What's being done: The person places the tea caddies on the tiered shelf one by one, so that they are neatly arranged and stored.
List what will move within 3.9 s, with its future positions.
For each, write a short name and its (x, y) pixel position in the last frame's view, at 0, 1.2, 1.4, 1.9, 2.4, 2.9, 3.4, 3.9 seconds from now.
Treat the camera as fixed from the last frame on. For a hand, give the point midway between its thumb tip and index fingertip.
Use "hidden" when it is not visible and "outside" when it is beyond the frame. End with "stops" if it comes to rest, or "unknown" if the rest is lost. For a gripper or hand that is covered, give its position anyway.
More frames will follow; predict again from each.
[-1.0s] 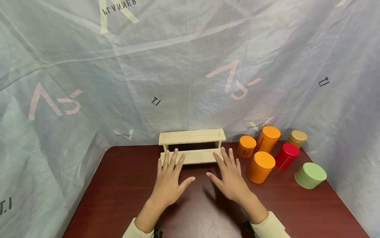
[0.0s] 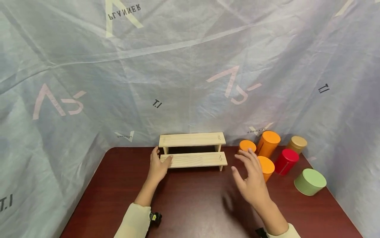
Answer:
tall orange tea caddy: (265, 169) (259, 172) (259, 171) (249, 166) (236, 158) (223, 155) (211, 151) (200, 149)
right hand: (236, 162) (266, 167) (262, 169) (253, 162) (239, 155) (227, 152) (216, 149) (205, 147)

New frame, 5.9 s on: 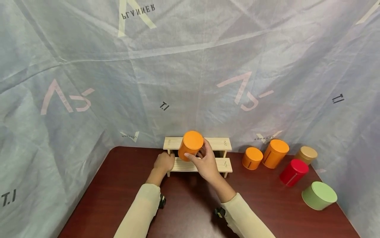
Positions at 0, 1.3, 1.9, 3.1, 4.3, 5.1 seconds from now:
tall orange tea caddy: (191, 145) (183, 141) (180, 139) (178, 132) stops
right hand: (193, 144) (184, 141) (182, 139) stops

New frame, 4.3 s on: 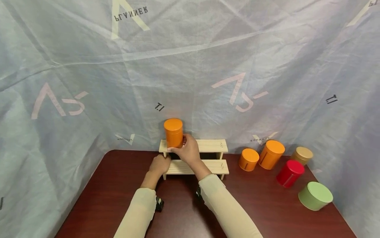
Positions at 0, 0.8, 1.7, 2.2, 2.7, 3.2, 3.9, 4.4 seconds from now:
left hand: (171, 160) (169, 154) stops
right hand: (176, 143) (176, 142) (178, 142) (181, 143) (185, 146) (187, 149) (200, 150) (207, 152)

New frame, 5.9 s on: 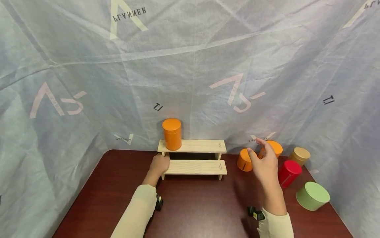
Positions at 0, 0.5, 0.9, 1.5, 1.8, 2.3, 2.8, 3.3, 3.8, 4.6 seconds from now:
red tea caddy: (289, 173) (289, 173) (289, 173) (289, 173) (289, 173) (289, 173) (281, 171) (277, 171) (277, 168) (272, 160)
right hand: (255, 143) (266, 144) (280, 147) (287, 151) (287, 154) (289, 158) (290, 163) (291, 160) (295, 155) (291, 148)

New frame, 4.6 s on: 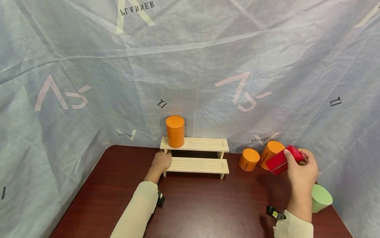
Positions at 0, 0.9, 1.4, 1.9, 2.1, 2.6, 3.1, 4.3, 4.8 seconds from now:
red tea caddy: (283, 160) (271, 158) (262, 154) (252, 151) (247, 151) (235, 149) (228, 148) (217, 144) (214, 143)
right hand: (295, 150) (286, 146) (278, 147) (264, 143) (259, 143) (247, 142) (242, 142) (227, 141) (221, 140)

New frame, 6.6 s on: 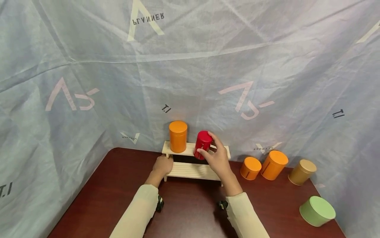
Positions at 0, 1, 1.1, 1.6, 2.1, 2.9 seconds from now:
red tea caddy: (203, 145) (198, 140) stops

